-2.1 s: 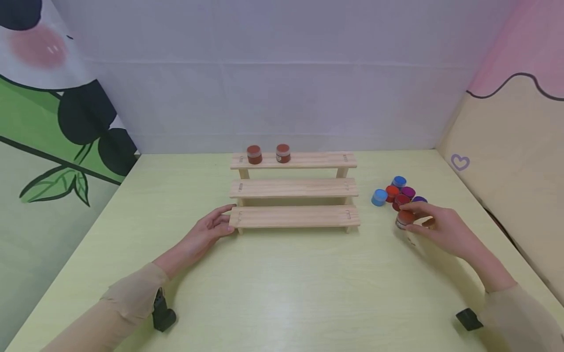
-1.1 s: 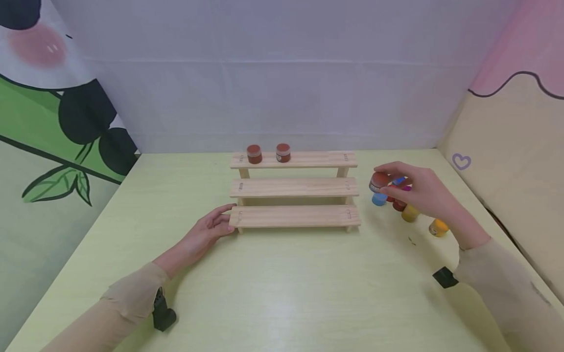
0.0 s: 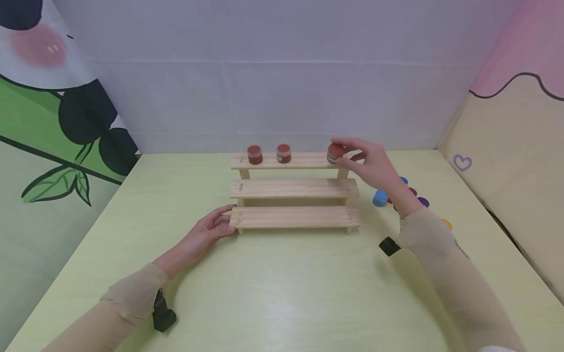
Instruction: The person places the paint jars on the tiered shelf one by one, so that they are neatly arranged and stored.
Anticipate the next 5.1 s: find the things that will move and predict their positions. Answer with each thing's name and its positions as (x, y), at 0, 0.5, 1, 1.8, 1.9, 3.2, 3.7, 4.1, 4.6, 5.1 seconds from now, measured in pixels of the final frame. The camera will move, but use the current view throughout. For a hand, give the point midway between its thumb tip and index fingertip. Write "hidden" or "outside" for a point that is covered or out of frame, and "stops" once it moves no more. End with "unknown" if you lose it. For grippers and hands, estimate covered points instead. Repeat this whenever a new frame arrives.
brown paint jar: (335, 153) (322, 150) (316, 150) stops
right hand: (326, 150) (312, 147) (306, 146) (306, 151) (306, 151) (306, 150) (312, 146) (320, 147) (338, 154) (358, 165)

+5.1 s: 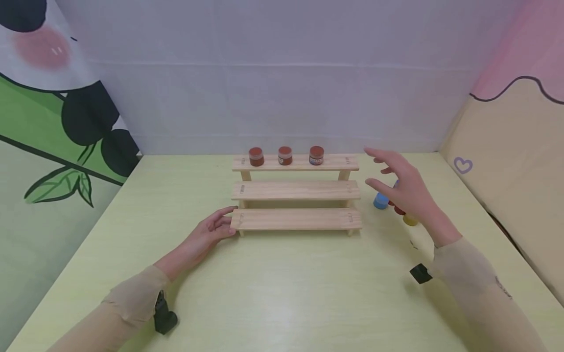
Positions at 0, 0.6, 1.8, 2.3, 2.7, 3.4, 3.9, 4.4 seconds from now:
orange-yellow paint jar: (443, 231) (443, 231) (443, 231) (441, 231) (441, 232) (440, 213) (428, 196) (409, 183)
right hand: (359, 167) (392, 182) (432, 217) (430, 227) (430, 228) (431, 210) (418, 194) (400, 178)

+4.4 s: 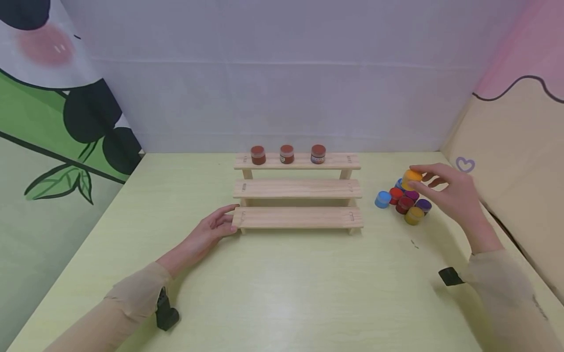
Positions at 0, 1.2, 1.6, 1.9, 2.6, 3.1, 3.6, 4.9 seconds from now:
orange-yellow paint jar: (412, 181) (365, 157) (353, 155) (348, 155) stops
right hand: (402, 177) (355, 154) (345, 150) (339, 152) (336, 154) (338, 152) (345, 151) (361, 168)

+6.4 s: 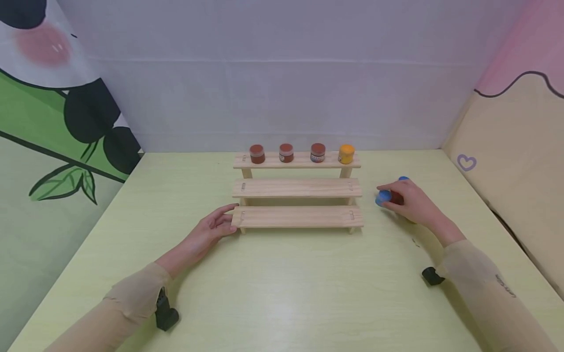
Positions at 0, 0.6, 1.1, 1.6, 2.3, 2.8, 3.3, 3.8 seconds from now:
light blue paint jar: (383, 198) (384, 197) (384, 186) (375, 182) (338, 180) (309, 179) (284, 182) (267, 184)
right hand: (371, 196) (373, 193) (373, 185) (364, 182) (328, 178) (299, 178) (272, 180) (255, 181)

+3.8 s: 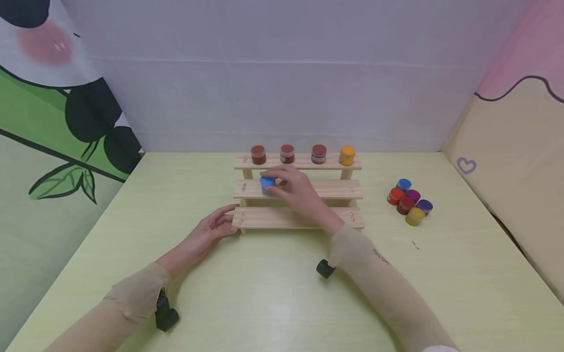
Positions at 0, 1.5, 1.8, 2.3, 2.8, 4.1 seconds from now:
light blue paint jar: (268, 185) (257, 185) stops
right hand: (256, 182) (248, 184) (247, 183) (247, 181) (251, 183) (314, 184)

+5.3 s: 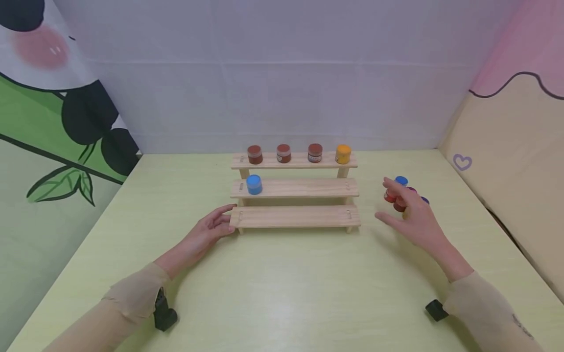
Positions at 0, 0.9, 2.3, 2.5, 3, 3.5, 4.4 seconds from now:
mustard yellow paint jar: (410, 214) (410, 214) (402, 212) (398, 207) (384, 196) (367, 190) (337, 185)
right hand: (371, 197) (397, 211) (390, 211) (386, 206) (373, 196) (356, 189) (328, 184)

